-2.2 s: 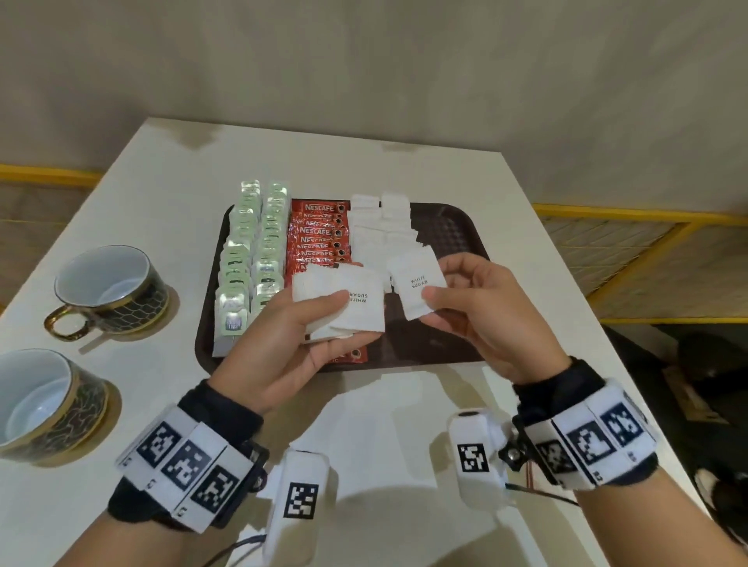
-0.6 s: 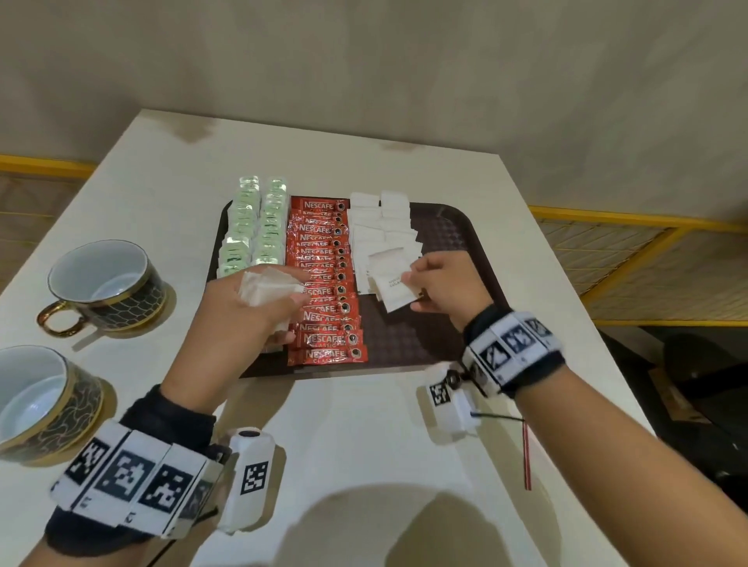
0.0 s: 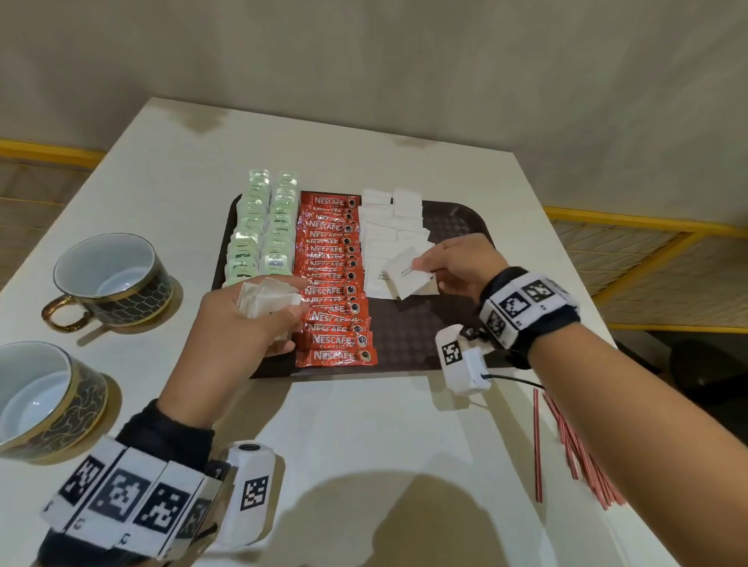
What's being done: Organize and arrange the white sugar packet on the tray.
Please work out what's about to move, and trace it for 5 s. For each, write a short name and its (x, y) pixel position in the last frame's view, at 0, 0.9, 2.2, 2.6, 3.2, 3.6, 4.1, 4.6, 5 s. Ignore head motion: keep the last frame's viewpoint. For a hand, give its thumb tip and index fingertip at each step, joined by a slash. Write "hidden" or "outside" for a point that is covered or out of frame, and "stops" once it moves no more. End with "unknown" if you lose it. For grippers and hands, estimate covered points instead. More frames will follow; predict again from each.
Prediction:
stack of white sugar packets: (269, 298) (278, 301) (347, 328) (333, 330) (279, 338) (290, 341) (336, 332) (360, 329) (343, 335)
white sugar packet: hidden hidden (430, 314) (390, 343) (389, 286) (418, 280) (428, 301) hidden hidden
left hand: (300, 296)/(299, 275) (308, 300)/(307, 276) (360, 323)/(368, 305) (372, 335)/(369, 310) (308, 321)/(314, 306) (298, 309)/(308, 296) (340, 326)/(361, 308) (386, 343)/(405, 319) (363, 324)/(372, 304)
right hand: (413, 271)/(422, 269) (429, 284)/(438, 281) (448, 311)/(433, 299) (409, 334)/(407, 314) (404, 280)/(401, 274) (421, 272)/(423, 261) (383, 267)/(386, 260) (383, 355)/(381, 315) (401, 359)/(399, 332)

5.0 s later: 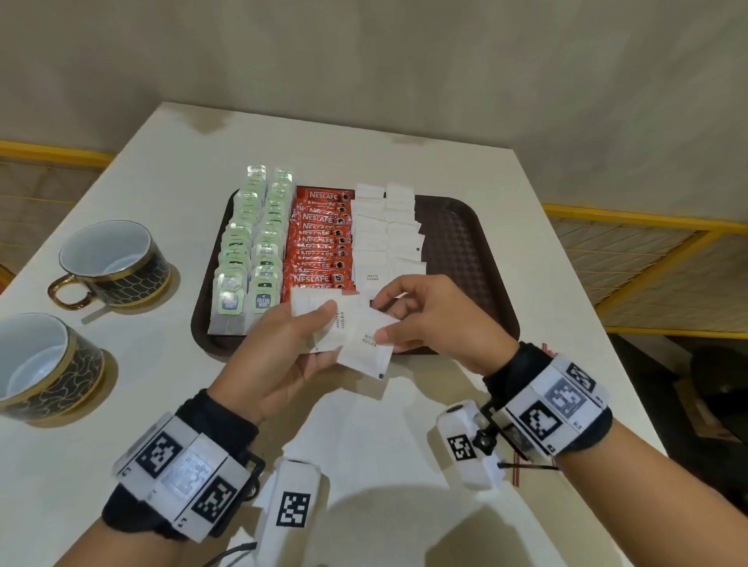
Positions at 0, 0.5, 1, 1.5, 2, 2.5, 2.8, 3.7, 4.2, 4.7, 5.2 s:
stack of white sugar packets: (324, 316) (296, 306) (315, 296) (375, 277) (376, 285) (378, 300) (383, 302) (375, 307) stops
white sugar packet: (368, 341) (376, 269) (398, 266) (428, 286) (421, 291) (413, 294) stops
left hand: (338, 303)/(350, 286) (295, 288)/(292, 271) (319, 294)/(342, 278) (367, 268)/(373, 266) (366, 270)/(374, 271) (364, 291)/(359, 275) (374, 321)/(378, 276) (353, 190)/(354, 197) (352, 202)/(358, 205) (366, 185)/(364, 189) (365, 200)/(361, 193)
right hand: (377, 339)/(377, 314) (377, 269)/(383, 249) (397, 270)/(403, 264) (441, 292)/(451, 285) (436, 298)/(439, 290) (420, 292)/(428, 281) (423, 290)/(430, 280) unknown

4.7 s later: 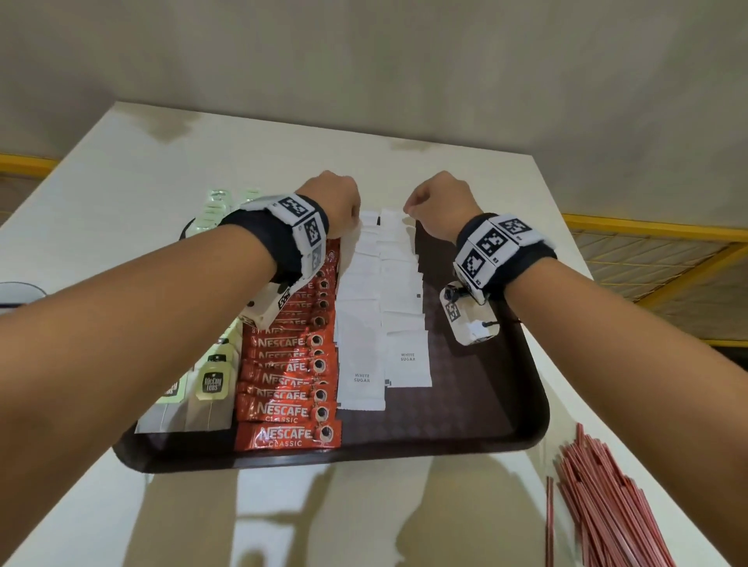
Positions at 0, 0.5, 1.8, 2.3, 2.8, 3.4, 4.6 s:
left hand: (354, 212)/(352, 215) (354, 228)/(350, 217) (353, 216)/(355, 216) (344, 216)/(339, 212) (352, 230)/(341, 229) (350, 214)/(346, 218) (330, 228)/(326, 222)
right hand: (420, 204)/(407, 210) (412, 197)/(401, 203) (419, 213)/(401, 209) (420, 220)/(425, 217) (405, 221)/(401, 226) (405, 217)/(401, 219) (425, 230)/(425, 231)

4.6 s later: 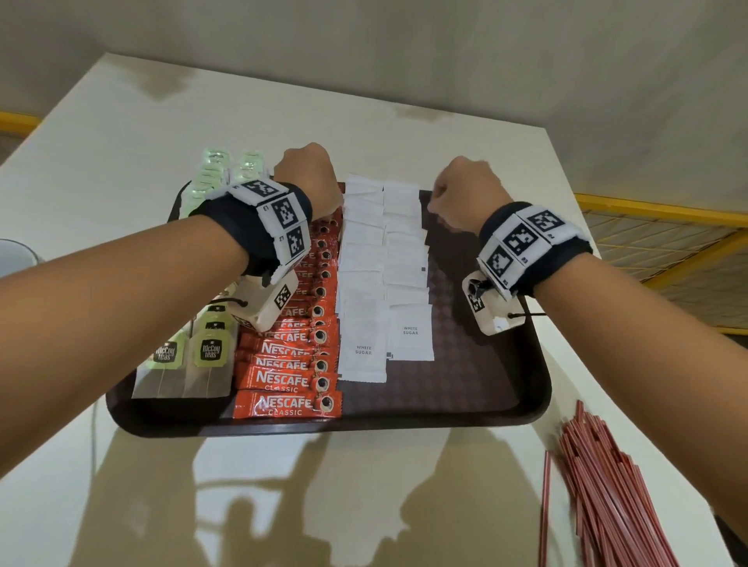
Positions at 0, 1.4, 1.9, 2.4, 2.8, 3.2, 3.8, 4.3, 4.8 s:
left hand: (332, 196)/(329, 191) (336, 213)/(334, 215) (331, 210)/(332, 218) (336, 212)/(336, 225) (365, 234)/(366, 215) (361, 257)/(360, 240) (348, 214)/(349, 221) (368, 233)/(362, 224) (364, 251)/(358, 242)
right hand: (432, 202)/(431, 203) (434, 227)/(435, 227) (430, 236)/(433, 235) (436, 233)/(436, 236) (419, 246)/(428, 245) (422, 250)/(423, 247) (425, 233)/(420, 232) (412, 242)/(413, 245) (417, 247)/(416, 249)

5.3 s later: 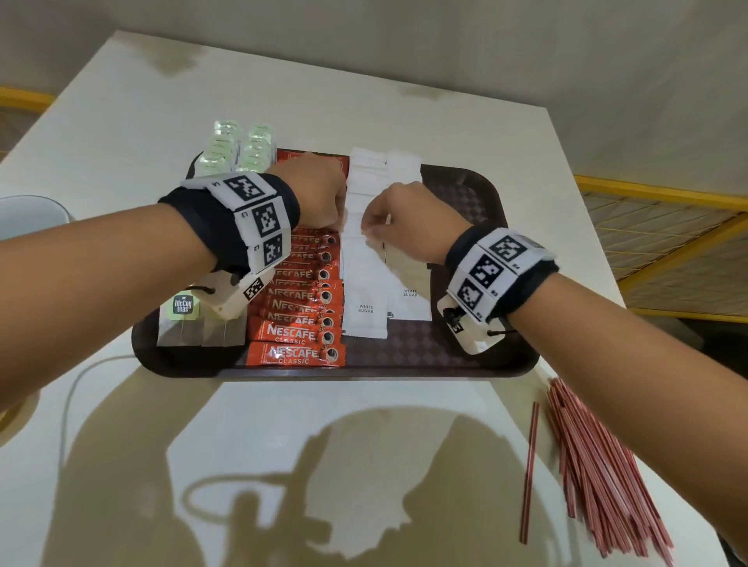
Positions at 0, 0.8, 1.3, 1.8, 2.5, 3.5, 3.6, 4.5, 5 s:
left hand: (343, 220)/(339, 222) (347, 214)/(342, 219) (351, 209)/(350, 209) (347, 194)/(353, 196) (359, 234)/(363, 236) (366, 244)/(370, 246) (369, 247)/(369, 248) (374, 248)/(371, 231) (374, 291)/(367, 258)
right hand: (375, 225)/(367, 234) (382, 236)/(375, 247) (438, 215)/(431, 224) (426, 225)/(423, 228) (414, 254)/(412, 256) (417, 246)/(416, 255) (411, 238)/(411, 247) (417, 244)/(415, 250) (419, 260)/(421, 263)

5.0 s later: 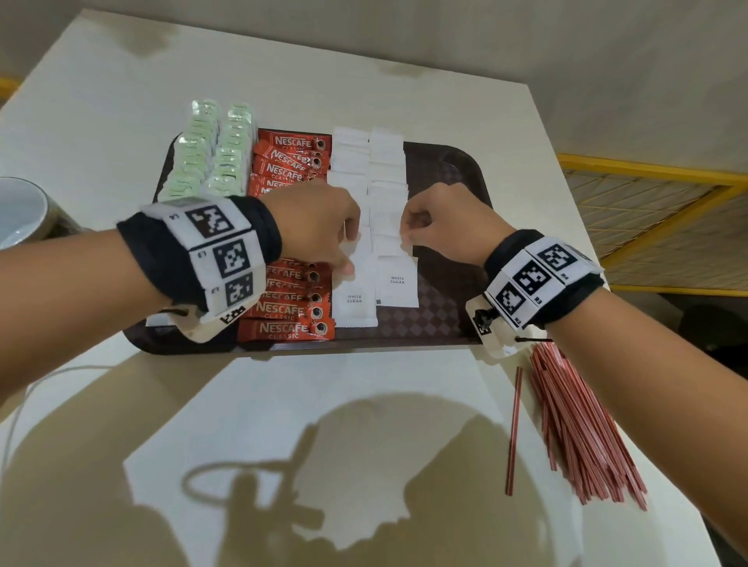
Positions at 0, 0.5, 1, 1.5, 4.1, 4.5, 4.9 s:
left hand: (361, 267)/(352, 236) (348, 256)/(352, 254) (334, 249)/(346, 255) (335, 256)/(344, 257) unknown
right hand: (404, 236)/(406, 239) (361, 289)/(376, 270) (361, 298)/(368, 276) (369, 263)/(360, 269) (412, 175)/(407, 171) (422, 142)/(413, 145) (400, 127)/(390, 129)

